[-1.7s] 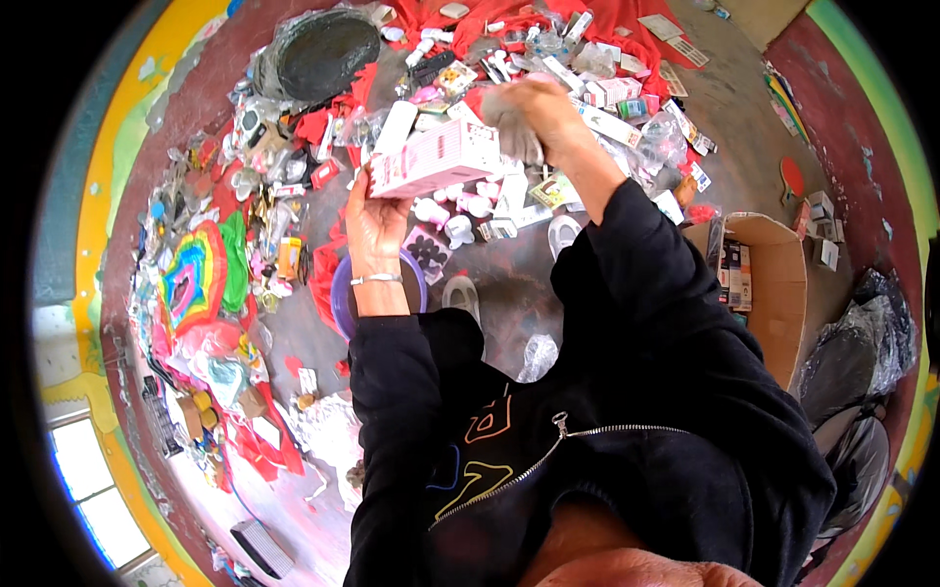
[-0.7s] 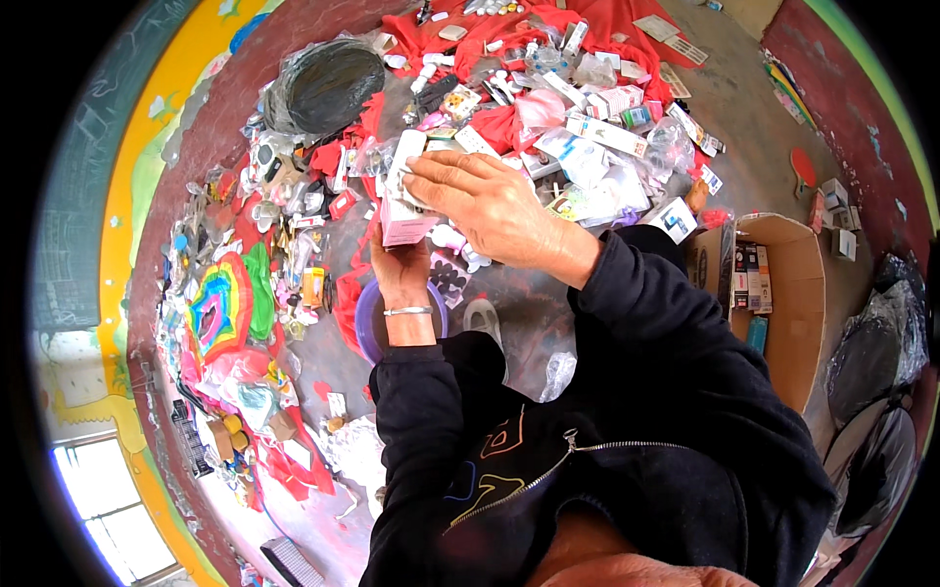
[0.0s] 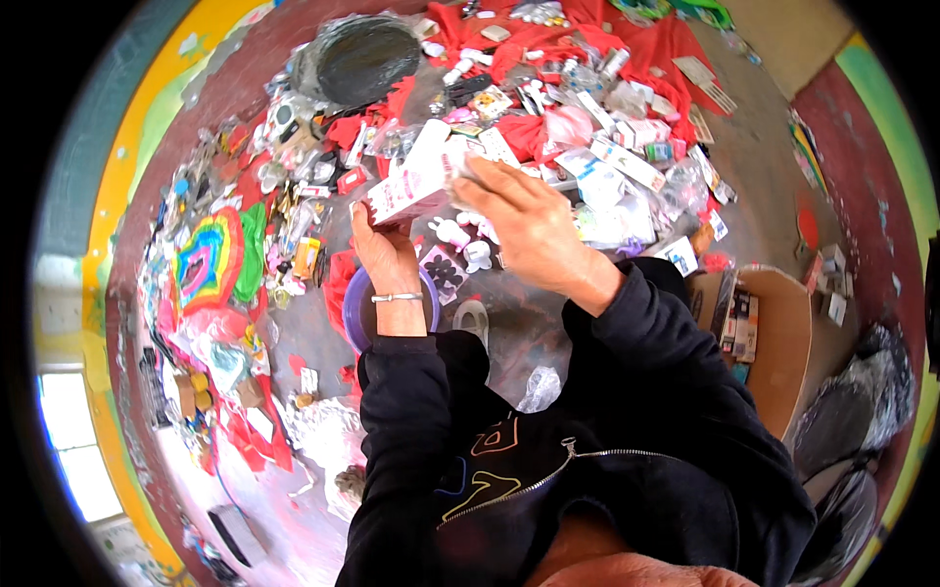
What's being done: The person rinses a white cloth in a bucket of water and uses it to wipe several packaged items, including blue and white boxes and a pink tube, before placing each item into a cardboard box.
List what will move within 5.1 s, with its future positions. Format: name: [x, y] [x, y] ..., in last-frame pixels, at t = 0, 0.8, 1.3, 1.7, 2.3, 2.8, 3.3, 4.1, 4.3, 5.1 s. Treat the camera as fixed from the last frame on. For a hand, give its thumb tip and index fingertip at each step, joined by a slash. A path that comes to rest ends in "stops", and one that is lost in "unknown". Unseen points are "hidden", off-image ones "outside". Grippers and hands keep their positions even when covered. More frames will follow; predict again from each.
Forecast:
white cloth: [458, 176] [482, 153] [661, 301] [712, 359] [739, 392] [674, 402] [692, 399] [733, 415] [769, 404] hidden
pink box: [416, 188] [415, 174] [793, 200] [787, 375] [728, 377] [720, 384] [720, 384] [720, 384] [720, 384] hidden
left hand: [354, 205]/[367, 196] [343, 203]/[358, 183] [630, 121]/[652, 121] [487, 198]/[506, 189] [405, 262]/[412, 260] [434, 265]/[442, 263] [444, 273]/[454, 269] [450, 252]/[454, 248] [439, 237]/[443, 233] [395, 226]/[404, 220]
right hand: [498, 205]/[466, 179] [481, 178]/[490, 152] [753, 226]/[757, 173] [779, 377]/[781, 377] [735, 384]/[736, 387] [691, 409]/[684, 406] [703, 405]/[696, 405] [747, 417]/[743, 418] [779, 389]/[773, 387] [528, 238]/[511, 232]

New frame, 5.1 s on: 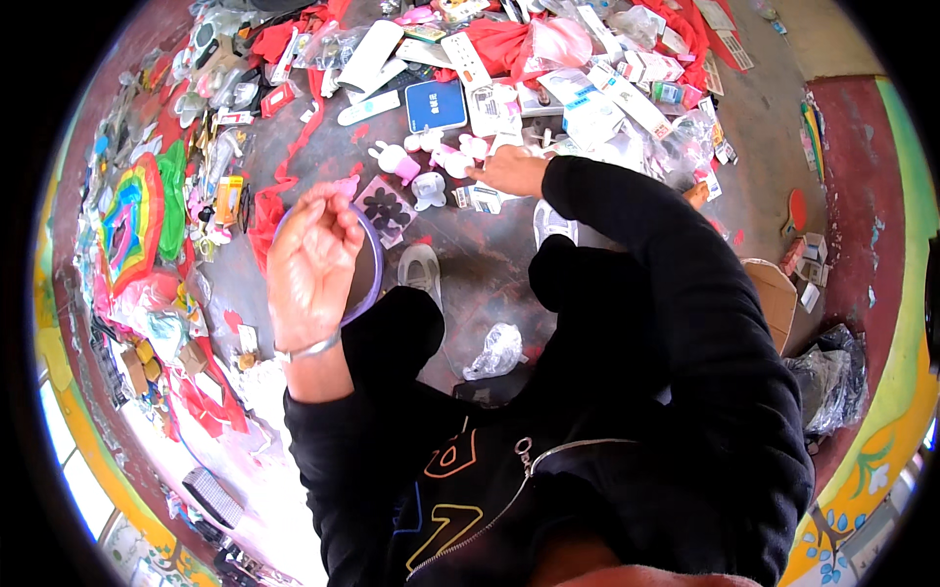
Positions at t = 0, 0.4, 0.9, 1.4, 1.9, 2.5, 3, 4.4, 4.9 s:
white cloth: hidden hidden hidden [496, 150] [377, 120] [474, 78] [514, 99] [526, 90] [356, 281]
white box with green leaf print: [505, 145] [532, 145] [523, 83] [419, 158] [424, 188] [451, 224] [395, 194] [396, 158] [339, 131]
left hand: [314, 197]/[329, 184] [317, 208]/[325, 197] [343, 151]/[374, 133] [347, 186]/[445, 177] [368, 190]/[429, 177] [365, 268]/[416, 210] [364, 221]/[358, 191] [366, 225]/[399, 151] [308, 169]/[362, 136]
right hand: [497, 174]/[476, 166] [495, 169]/[498, 165] [541, 53]/[528, 43] [461, 72]/[470, 88] [422, 120]/[405, 115] [501, 83]/[483, 84] [519, 87]/[491, 75] [551, 25]/[520, 2] [375, 278]/[321, 287]

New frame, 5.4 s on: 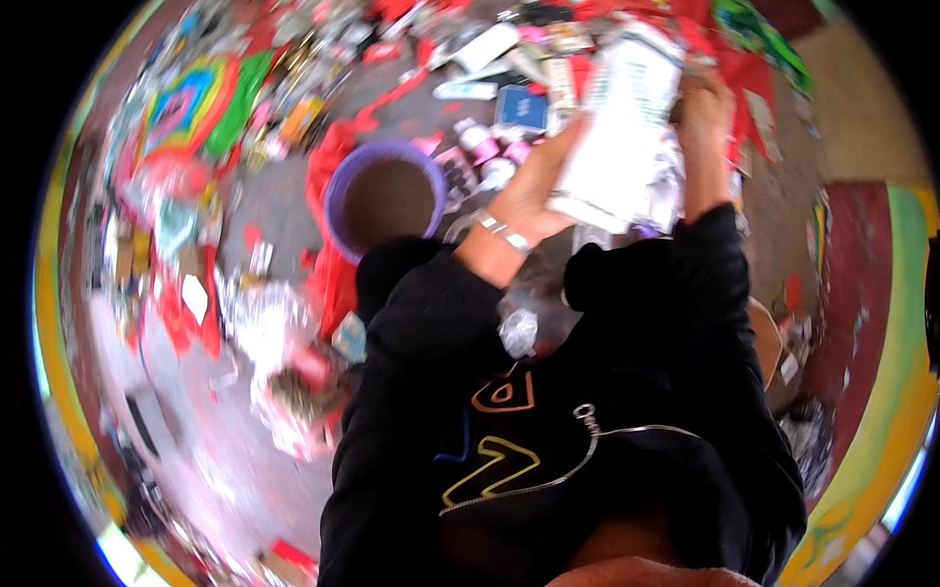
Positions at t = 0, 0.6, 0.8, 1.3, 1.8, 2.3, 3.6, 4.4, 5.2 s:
white cloth: [605, 140] [640, 143] [664, 123] [565, 142] [579, 132] [590, 124] [683, 114] [758, 346] [660, 403]
white box with green leaf print: [617, 125] [608, 136] [606, 140] [534, 85] [517, 96] [522, 81] [595, 165] [813, 302] [669, 373]
left hand: [582, 116]/[625, 120] [564, 106]/[614, 139] [566, 116]/[604, 146] [506, 93]/[541, 99] [486, 96]/[511, 86] [482, 73]/[531, 68] [580, 115]/[615, 143] [691, 120]/[682, 114] [522, 166]/[524, 166]
right hand: [680, 74]/[670, 62] [625, 67]/[617, 76] [678, 56]/[665, 69] [548, 138]/[535, 130] [537, 162]/[521, 144] [586, 84]/[574, 80] [706, 73]/[694, 70] [772, 339]/[769, 336] [668, 376]/[672, 377]

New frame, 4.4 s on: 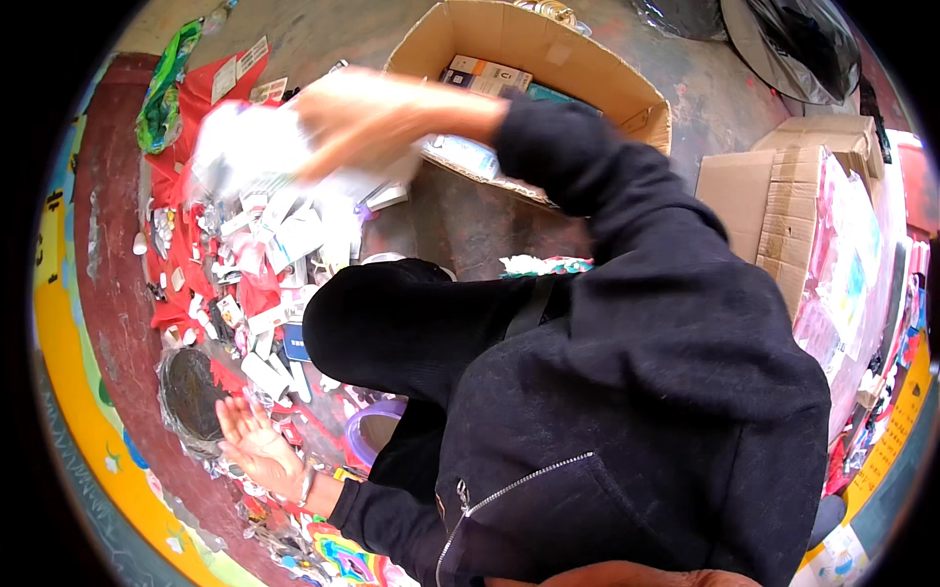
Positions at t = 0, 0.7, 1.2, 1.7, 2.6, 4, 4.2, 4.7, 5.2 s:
white cloth: [379, 164] [571, 145] [567, 127] [562, 108] [332, 294] [279, 322] [276, 378] [269, 509] [209, 399]
white box with green leaf print: [257, 151] [529, 138] [547, 129] [547, 129] hidden hidden hidden hidden hidden
long white M&G box: [343, 328] [343, 328] [343, 328] [343, 328] [343, 328] [241, 392] [254, 446] [281, 472] [285, 481]
left hand: [226, 445]/[222, 407] [313, 447]/[315, 431] [310, 440]/[313, 425] [312, 446]/[314, 433] [303, 476]/[299, 461] [280, 445]/[280, 425] [261, 450]/[262, 416] [277, 472]/[264, 453] [278, 477]/[275, 440]
right hand: [350, 164]/[367, 132] [533, 138]/[535, 130] [525, 146]/[522, 136] [526, 84]/[534, 92] [356, 302]/[350, 299] [255, 359]/[264, 342] [263, 424]/[267, 398] [274, 512]/[263, 517] [186, 396]/[187, 393]

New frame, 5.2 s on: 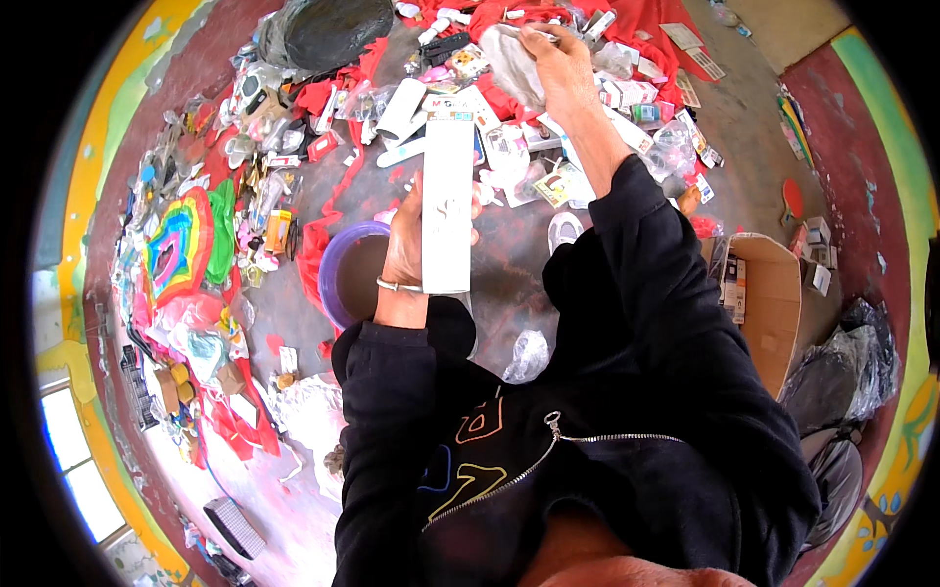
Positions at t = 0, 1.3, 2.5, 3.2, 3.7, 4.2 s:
white cloth: [513, 66] [453, 172] [470, 240] [392, 222] [550, 58] [480, 100]
long white M&G box: [448, 195] [382, 189] [366, 163] [395, 149] [456, 192] [464, 216]
left hand: [411, 170]/[471, 166] [358, 185]/[371, 164] [323, 164]/[378, 125] [374, 168]/[415, 150] [430, 167]/[477, 171] [415, 198]/[453, 201]
right hand: [524, 33]/[519, 33] [474, 188]/[463, 183] [426, 201]/[426, 198] [431, 218]/[398, 206] [555, 33]/[553, 27] [474, 114]/[482, 96]

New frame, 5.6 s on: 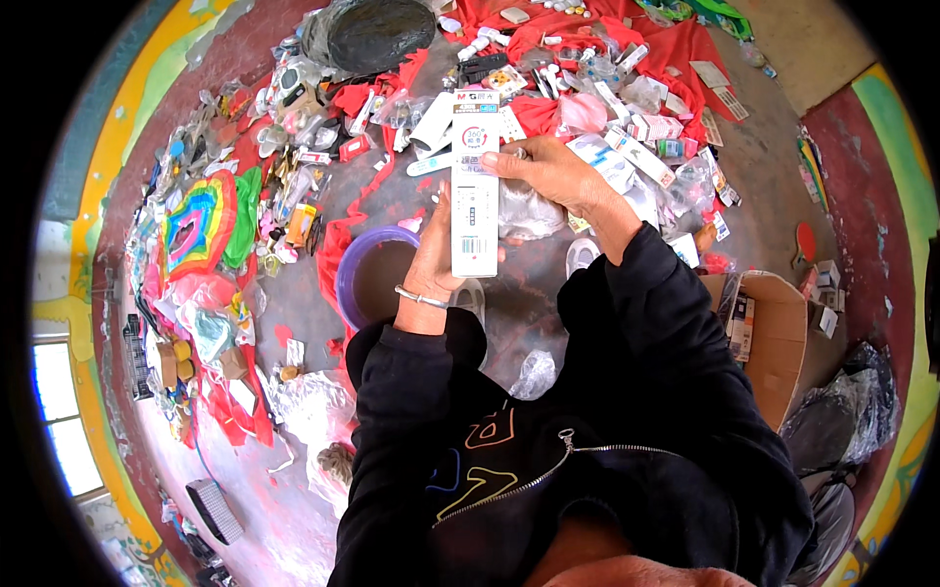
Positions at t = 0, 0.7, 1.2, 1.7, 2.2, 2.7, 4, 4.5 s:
white cloth: [529, 210] [453, 237] [534, 144] [566, 154] [544, 201] [579, 123] [461, 197] [459, 186]
long white M&G box: [474, 183] [458, 165] [477, 190] [479, 191] [491, 185] [487, 196] [398, 183] [458, 152]
left hand: [439, 181]/[489, 175] [424, 178]/[471, 175] [435, 188]/[488, 194] [436, 182]/[493, 199] [428, 179]/[494, 180] [446, 189]/[497, 203] [376, 183]/[401, 163] [462, 177]/[441, 149]
right hand: [484, 164]/[492, 167] [450, 246]/[456, 222] [524, 147]/[528, 133] [558, 105]/[555, 119] [504, 157]/[500, 159] [581, 70]/[581, 82] [488, 227]/[466, 220] [468, 186]/[453, 172]

